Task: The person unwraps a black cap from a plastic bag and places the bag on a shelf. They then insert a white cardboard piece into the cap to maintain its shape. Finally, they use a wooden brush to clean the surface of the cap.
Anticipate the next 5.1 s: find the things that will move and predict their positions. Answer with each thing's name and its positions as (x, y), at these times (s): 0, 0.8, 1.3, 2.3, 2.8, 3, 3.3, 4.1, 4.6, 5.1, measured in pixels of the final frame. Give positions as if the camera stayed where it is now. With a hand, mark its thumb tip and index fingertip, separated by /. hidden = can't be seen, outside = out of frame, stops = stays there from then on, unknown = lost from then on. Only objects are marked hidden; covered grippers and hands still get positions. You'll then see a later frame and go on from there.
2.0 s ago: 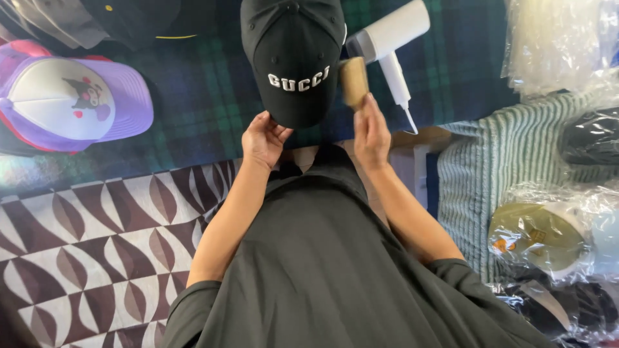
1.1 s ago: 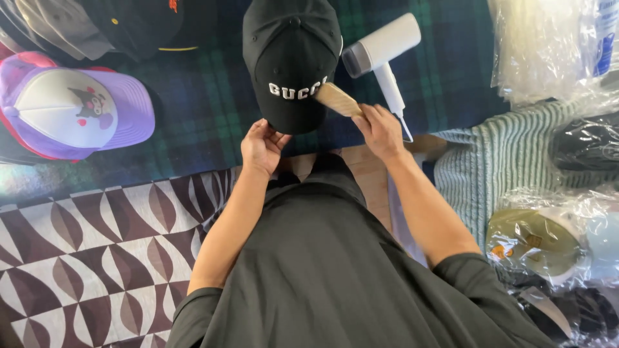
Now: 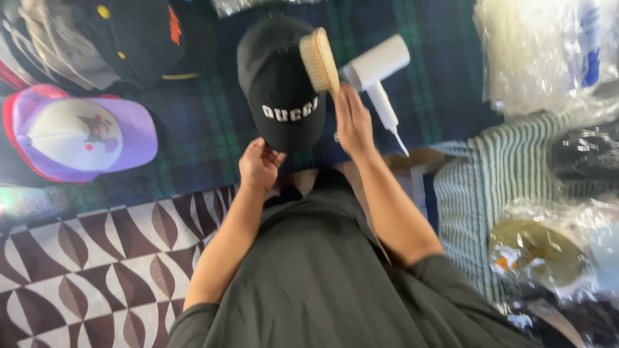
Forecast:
wooden brush: (321, 62) (319, 61) (332, 69) (339, 72) (261, 126) (260, 114) (235, 99) (229, 112) (215, 75) (237, 93)
left hand: (259, 139)/(261, 141) (258, 140)/(260, 142) (259, 141)/(262, 140) (258, 141)/(262, 140) (255, 138)/(261, 138) (254, 150)/(265, 140) (262, 123)/(247, 112) (232, 124)/(224, 117) (209, 87)/(214, 93) (236, 121)/(221, 103)
right hand: (347, 85)/(338, 93) (348, 94)/(345, 82) (339, 112)/(335, 108) (348, 97)/(343, 99) (294, 141)/(295, 129) (284, 148)/(286, 133) (286, 133)/(284, 125) (308, 63)/(311, 45) (301, 62)/(300, 48) (299, 61)/(300, 49)

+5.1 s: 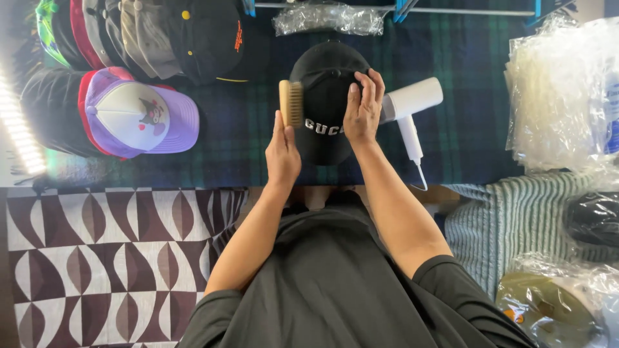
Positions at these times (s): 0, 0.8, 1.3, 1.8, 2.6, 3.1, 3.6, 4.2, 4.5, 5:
wooden brush: (290, 103) (278, 122) (279, 112) (294, 134) (283, 141) (363, 145) (377, 136) (386, 67) (380, 48) (358, 29)
left hand: (284, 127)/(273, 110) (278, 137)/(269, 128) (283, 135)/(273, 121) (294, 156)/(282, 141) (297, 162)/(290, 162) (293, 149)/(299, 150) (294, 150)/(297, 152) (295, 149)/(297, 150) (295, 149)/(298, 151) (294, 141)/(280, 134)
right hand: (353, 85)/(356, 75) (354, 87)/(358, 76) (355, 85)/(359, 74) (357, 87)/(365, 72) (306, 169)/(305, 153) (374, 163)/(379, 157) (379, 165)/(381, 160) (392, 94)/(394, 96) (393, 60)/(397, 73) (376, 56)/(379, 59)

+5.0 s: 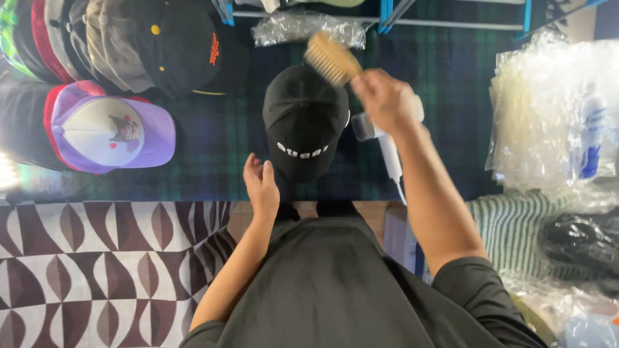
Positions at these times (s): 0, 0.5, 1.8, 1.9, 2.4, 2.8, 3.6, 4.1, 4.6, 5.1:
wooden brush: (333, 60) (336, 71) (362, 109) (380, 126) (376, 222) (366, 216) (396, 188) (299, 110) (318, 91) (272, 85)
left hand: (270, 165)/(257, 156) (308, 152)/(277, 127) (303, 152)/(292, 132) (284, 169)/(280, 161) (239, 286)/(247, 272) (236, 291)/(244, 287) (205, 256)/(206, 258) (310, 150)/(299, 127) (301, 114)/(296, 88) (260, 113)/(255, 94)
right hand: (350, 89)/(355, 90) (360, 99)/(357, 107) (378, 127)/(374, 134) (380, 157)/(384, 166) (382, 266)/(378, 257) (377, 262)/(374, 258) (397, 235)/(401, 231) (309, 162)/(325, 132) (331, 122)/(329, 104) (334, 101)/(337, 83)

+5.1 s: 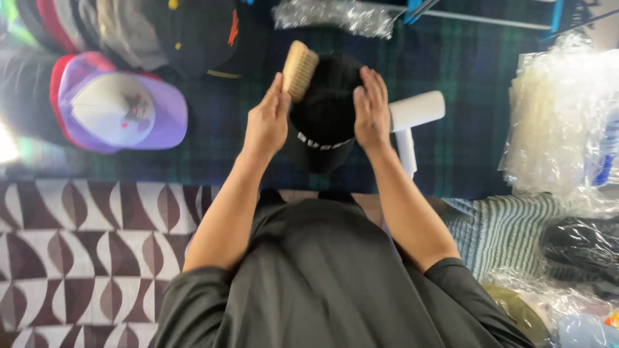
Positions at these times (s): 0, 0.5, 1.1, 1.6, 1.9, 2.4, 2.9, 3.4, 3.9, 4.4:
wooden brush: (299, 72) (277, 126) (283, 154) (282, 145) (333, 124) (367, 98) (312, 166) (380, 108) (351, 89) (394, 74)
left hand: (285, 101)/(279, 79) (275, 144)/(270, 135) (281, 167)/(277, 156) (292, 170)/(275, 158) (305, 150)/(291, 140) (291, 147)/(290, 143) (287, 151)/(289, 152) (286, 150)/(291, 152) (287, 152)/(291, 152) (292, 148)/(295, 150)
right hand: (362, 92)/(365, 73) (366, 90)/(369, 69) (367, 90)/(371, 69) (329, 172)/(329, 154) (334, 169)/(339, 145) (377, 131)/(381, 128) (334, 180)/(340, 174) (367, 149)/(370, 147) (375, 112)/(379, 114) (403, 87)/(402, 103)

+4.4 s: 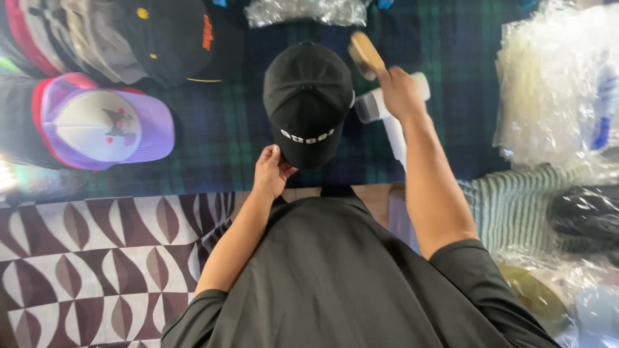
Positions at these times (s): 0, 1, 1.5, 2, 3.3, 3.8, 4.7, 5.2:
black Gucci cap: (308, 104) (307, 104) (300, 204) (309, 117) (303, 83) (300, 79) (296, 92) (296, 92)
wooden brush: (367, 55) (381, 44) (448, 90) (405, 34) (359, 26) (349, 20) (291, 118) (291, 122)
left hand: (278, 144)/(282, 146) (281, 151)/(278, 142) (289, 146)/(296, 123) (277, 91)/(271, 71) (288, 43)/(291, 40) (286, 31)/(300, 40) (235, 122)/(258, 109) (242, 146)/(266, 136)
right hand: (376, 67)/(379, 83) (356, 84)/(360, 85) (381, 135)/(380, 113) (355, 98)/(373, 91) (344, 57)/(345, 62) (339, 49)/(338, 55) (315, 150)/(312, 130) (308, 159)/(305, 136)

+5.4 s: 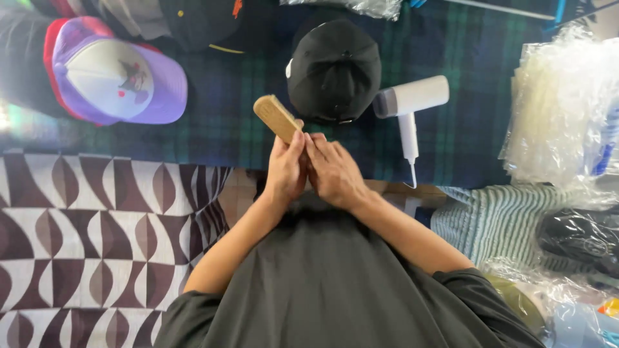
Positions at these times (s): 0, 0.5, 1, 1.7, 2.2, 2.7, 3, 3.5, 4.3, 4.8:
black Gucci cap: (335, 70) (335, 70) (330, 68) (331, 65) (330, 69) (334, 68) (331, 66) (333, 69) (347, 62) (347, 68)
wooden brush: (278, 118) (268, 121) (283, 91) (277, 73) (283, 102) (301, 95) (381, 74) (377, 89) (382, 75) (366, 119)
left hand: (299, 135)/(296, 121) (274, 132)/(277, 133) (279, 107)/(274, 107) (269, 88)/(278, 95) (276, 118)/(279, 111) (291, 116)/(295, 114) (287, 81)/(284, 63) (288, 63)/(289, 45) (305, 82)/(304, 59) (304, 82)/(305, 57)
right hand: (305, 165)/(302, 139) (362, 125)/(364, 116) (341, 98)/(348, 85) (336, 95)/(351, 74) (334, 96)/(349, 73) (312, 138)/(318, 115) (386, 111)/(390, 108) (382, 121)/(376, 122) (387, 106)/(376, 115) (367, 145)/(353, 153)

